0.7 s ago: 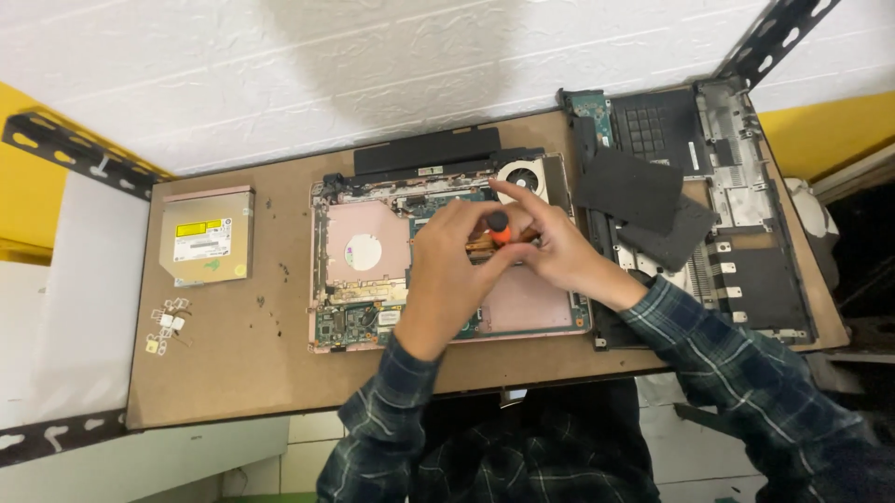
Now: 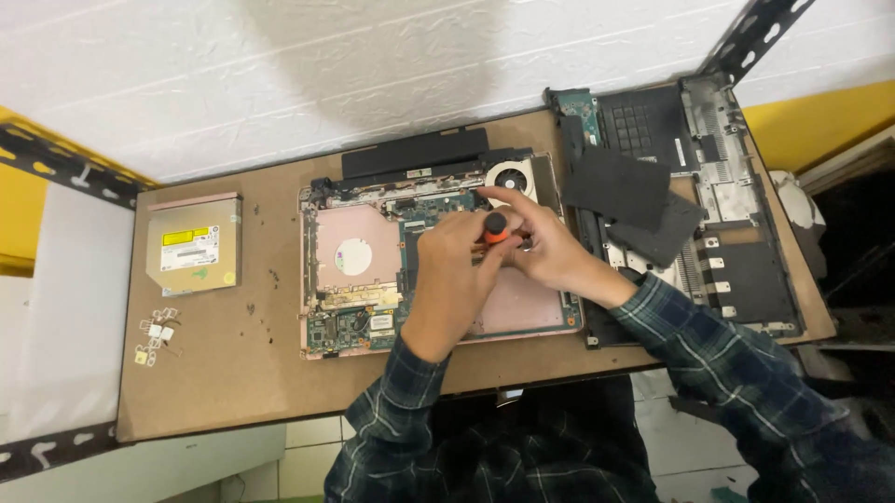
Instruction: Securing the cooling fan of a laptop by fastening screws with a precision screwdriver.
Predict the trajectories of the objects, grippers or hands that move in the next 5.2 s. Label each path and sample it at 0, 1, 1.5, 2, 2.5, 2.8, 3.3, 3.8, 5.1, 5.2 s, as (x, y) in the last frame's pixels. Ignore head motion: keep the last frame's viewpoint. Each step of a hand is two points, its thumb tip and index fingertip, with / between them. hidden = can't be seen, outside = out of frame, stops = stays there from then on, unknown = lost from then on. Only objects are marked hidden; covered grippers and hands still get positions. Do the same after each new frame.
orange and black precision screwdriver: (495, 236) (500, 238) (492, 233) (491, 229) (492, 245) (487, 244) (500, 235) (493, 239) (483, 251) (469, 251)
left hand: (523, 242)/(502, 238) (532, 246)/(505, 214) (507, 239)/(501, 223) (504, 238)/(502, 213) (512, 250)/(501, 237) (505, 248)/(503, 235) (517, 237)/(504, 218) (501, 247)/(510, 232) (499, 259)/(499, 260) (482, 261)/(478, 251)
right hand: (485, 258)/(475, 190) (491, 258)/(477, 191) (486, 259)/(472, 193) (488, 254)/(478, 184) (481, 260)/(472, 192) (481, 258)/(473, 194) (485, 258)/(481, 197) (486, 261)/(482, 190) (476, 283)/(480, 196) (490, 281)/(486, 203)

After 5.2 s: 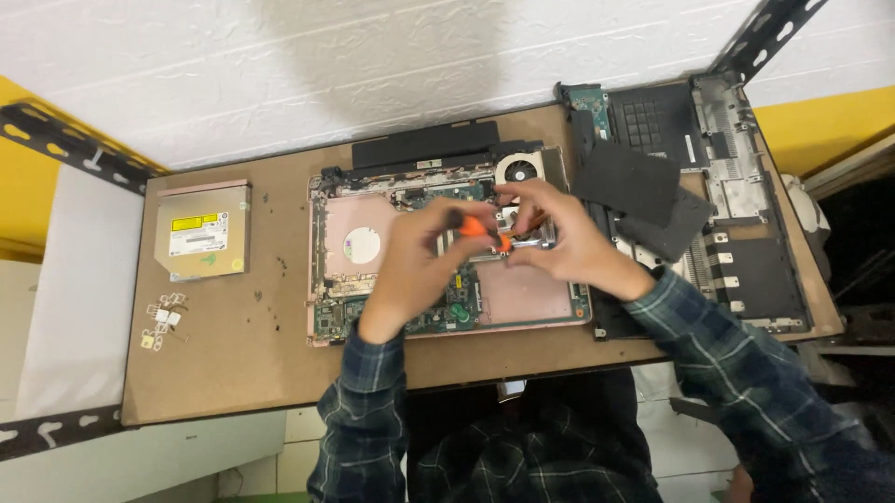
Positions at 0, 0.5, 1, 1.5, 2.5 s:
orange and black precision screwdriver: (482, 233) (364, 313) (290, 329) (202, 317) (208, 318)
left hand: (496, 243)/(491, 234) (357, 299)/(357, 287) (304, 324)/(301, 302) (222, 318)/(200, 299) (247, 304)/(246, 301)
right hand: (500, 268)/(498, 190) (503, 291)/(501, 262) (509, 289)/(506, 250) (520, 286)/(512, 259) (522, 284)/(512, 259)

